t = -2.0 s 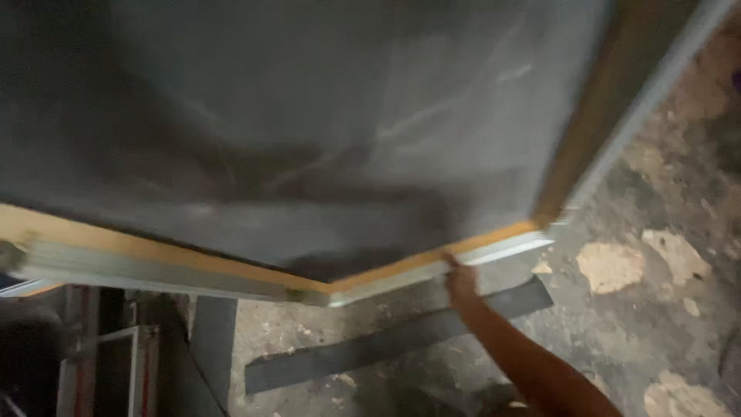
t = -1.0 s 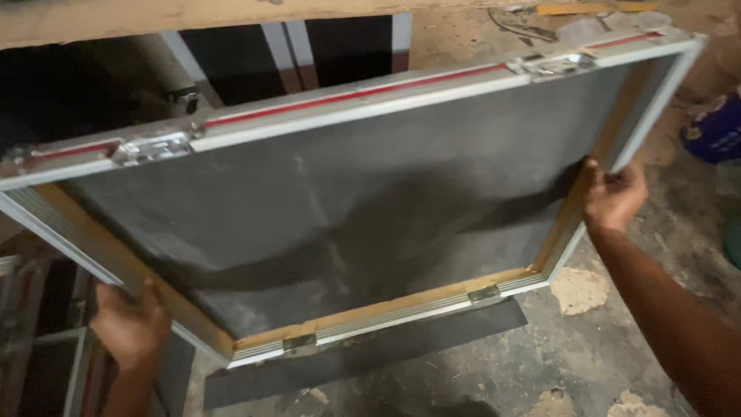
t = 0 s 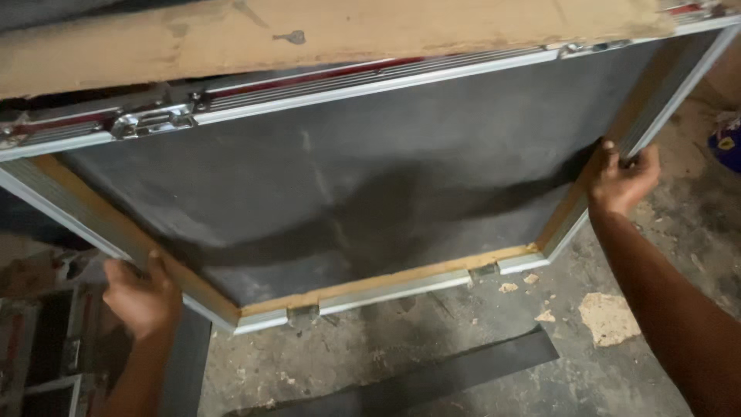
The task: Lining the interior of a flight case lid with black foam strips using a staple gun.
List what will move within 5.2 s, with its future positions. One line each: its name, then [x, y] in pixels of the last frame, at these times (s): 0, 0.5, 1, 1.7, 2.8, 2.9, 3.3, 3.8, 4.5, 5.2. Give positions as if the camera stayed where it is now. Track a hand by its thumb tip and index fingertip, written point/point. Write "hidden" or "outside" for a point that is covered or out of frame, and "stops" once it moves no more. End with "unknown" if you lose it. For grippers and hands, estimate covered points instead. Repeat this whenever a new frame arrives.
flight case lid with aluminium rim: [370, 197] [365, 195] [354, 163] stops
long black foam strip: [399, 389] [399, 389] [380, 394] [382, 346] [424, 260] [412, 262] [405, 287] [385, 288] [356, 275] [363, 272]
left hand: [151, 254]/[136, 276] [185, 263]/[136, 271] outside/[241, 407] [222, 366]/[219, 344] [253, 325]/[251, 319] [248, 322]/[251, 323] [253, 313]/[253, 317] [252, 320]/[253, 324] [249, 326]/[258, 338] [246, 326]/[253, 330]
right hand: [632, 147]/[636, 164] [570, 171]/[645, 149] [510, 359]/[503, 343] [535, 323]/[537, 322] [601, 228]/[583, 214] [544, 297]/[522, 250] [309, 319]/[315, 325] [328, 305]/[324, 313] [341, 288]/[341, 303] [347, 288]/[348, 295]

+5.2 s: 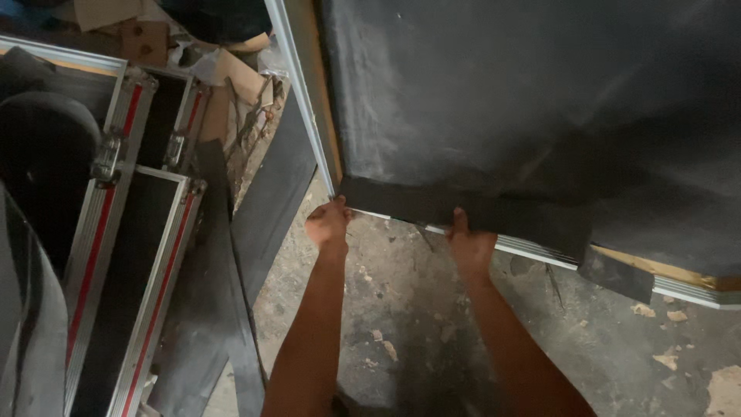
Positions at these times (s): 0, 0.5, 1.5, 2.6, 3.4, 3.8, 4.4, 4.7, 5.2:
left hand: [336, 202]/[342, 209] [339, 199]/[339, 203] [340, 199]/[339, 208] [350, 190]/[334, 197] [340, 196]/[319, 195] [437, 235]/[441, 214] [433, 238]/[433, 206] [386, 232]/[389, 198] [370, 218]/[350, 183]
right hand: [458, 218]/[455, 225] [460, 228]/[458, 233] [457, 234]/[486, 219] [455, 226]/[453, 237] [532, 220]/[541, 238] [552, 260]/[561, 275] [549, 252]/[565, 275] [551, 261]/[566, 266] [621, 265]/[615, 263]

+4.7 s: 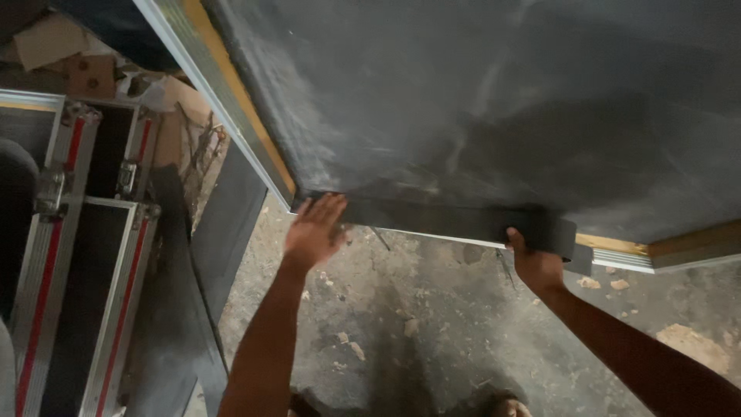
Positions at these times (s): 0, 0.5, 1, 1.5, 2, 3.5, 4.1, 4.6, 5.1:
long black foam strip: [449, 220] [459, 218] [483, 230] [474, 230] [475, 231] [454, 233] [458, 231] stops
left hand: [346, 235]/[346, 202] [332, 224]/[308, 191] [402, 242]/[403, 217] [459, 256]/[476, 232] [475, 253]/[481, 227] [571, 268]/[592, 254] [586, 273]/[615, 258] [594, 283]/[624, 263] [602, 273]/[618, 260]
right hand: [507, 246]/[520, 250] [562, 242]/[559, 241] [581, 253]/[572, 263] [568, 256]/[561, 263] [564, 256]/[557, 264] [602, 264]/[590, 264] [628, 272]/[619, 273] [629, 274]/[623, 274] [627, 276]/[616, 275]

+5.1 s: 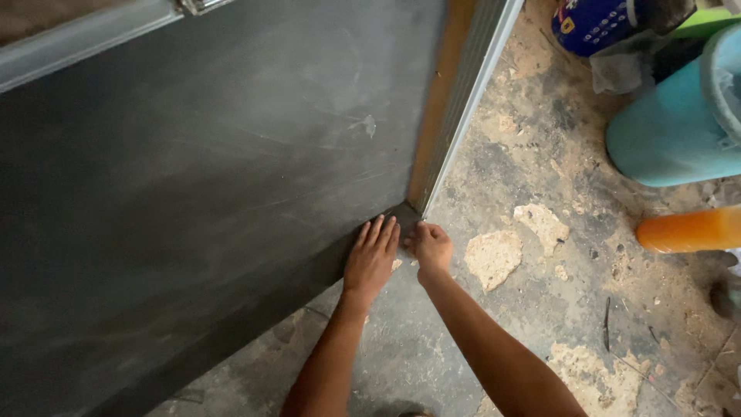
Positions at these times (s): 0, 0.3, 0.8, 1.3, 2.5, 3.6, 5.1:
long black foam strip: [264, 307] [264, 306] [263, 307] [263, 308] [263, 314] [259, 314] [257, 322]
left hand: [394, 247]/[397, 227] [394, 241]/[394, 224] [392, 245]/[393, 230] [391, 243]/[392, 225] [408, 230]/[410, 212] [395, 241]/[396, 219] [346, 267]/[349, 254]
right hand: [421, 224]/[416, 227] [421, 222]/[415, 228] [420, 225]/[414, 228] [417, 223]/[411, 227] [423, 224]/[417, 234] [417, 216]/[413, 225] [386, 236]/[383, 249]

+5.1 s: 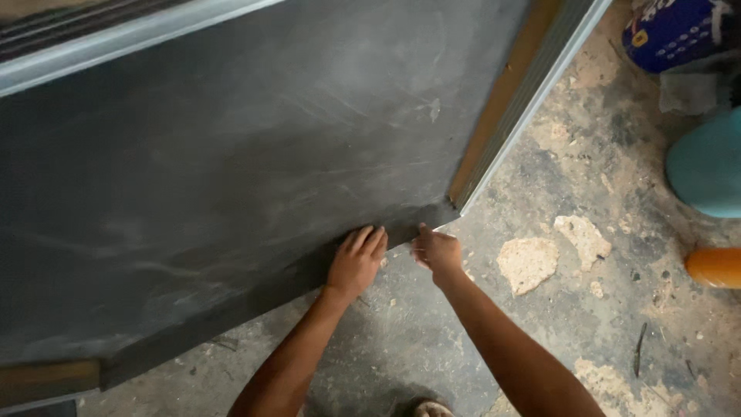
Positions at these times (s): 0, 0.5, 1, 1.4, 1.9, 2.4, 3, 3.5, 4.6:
left hand: [380, 250]/[385, 237] [378, 249]/[382, 237] [360, 267]/[365, 248] [348, 274]/[356, 251] [353, 272]/[353, 255] [328, 286]/[345, 259] [328, 286]/[326, 259] [330, 287]/[325, 262] [328, 287]/[320, 260]
right hand: [422, 227]/[416, 239] [418, 221]/[415, 234] [414, 228]/[416, 242] [393, 246]/[390, 256] [391, 247]/[388, 254] [391, 247]/[388, 254] [395, 249]/[391, 256] [393, 248]/[390, 253] [391, 233]/[390, 248]

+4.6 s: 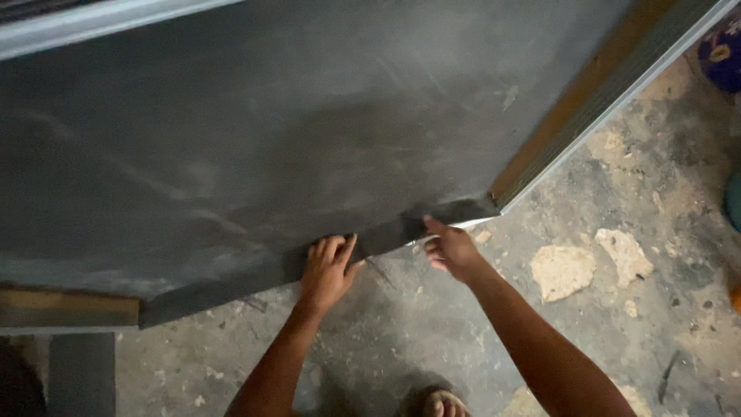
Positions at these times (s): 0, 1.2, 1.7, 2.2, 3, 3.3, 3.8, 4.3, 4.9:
left hand: [358, 264]/[354, 237] [360, 264]/[357, 240] [360, 265]/[356, 240] [359, 264]/[359, 238] [374, 258]/[379, 236] [374, 259]/[375, 241] [410, 253]/[414, 228] [415, 247]/[418, 225] [415, 247]/[425, 224]
right hand: [429, 220]/[425, 235] [378, 242]/[375, 255] [373, 241]/[377, 258] [387, 235]/[388, 251] [409, 234]/[407, 245] [408, 233]/[408, 244] [432, 226]/[428, 240] [430, 225]/[430, 239] [474, 213]/[473, 218]

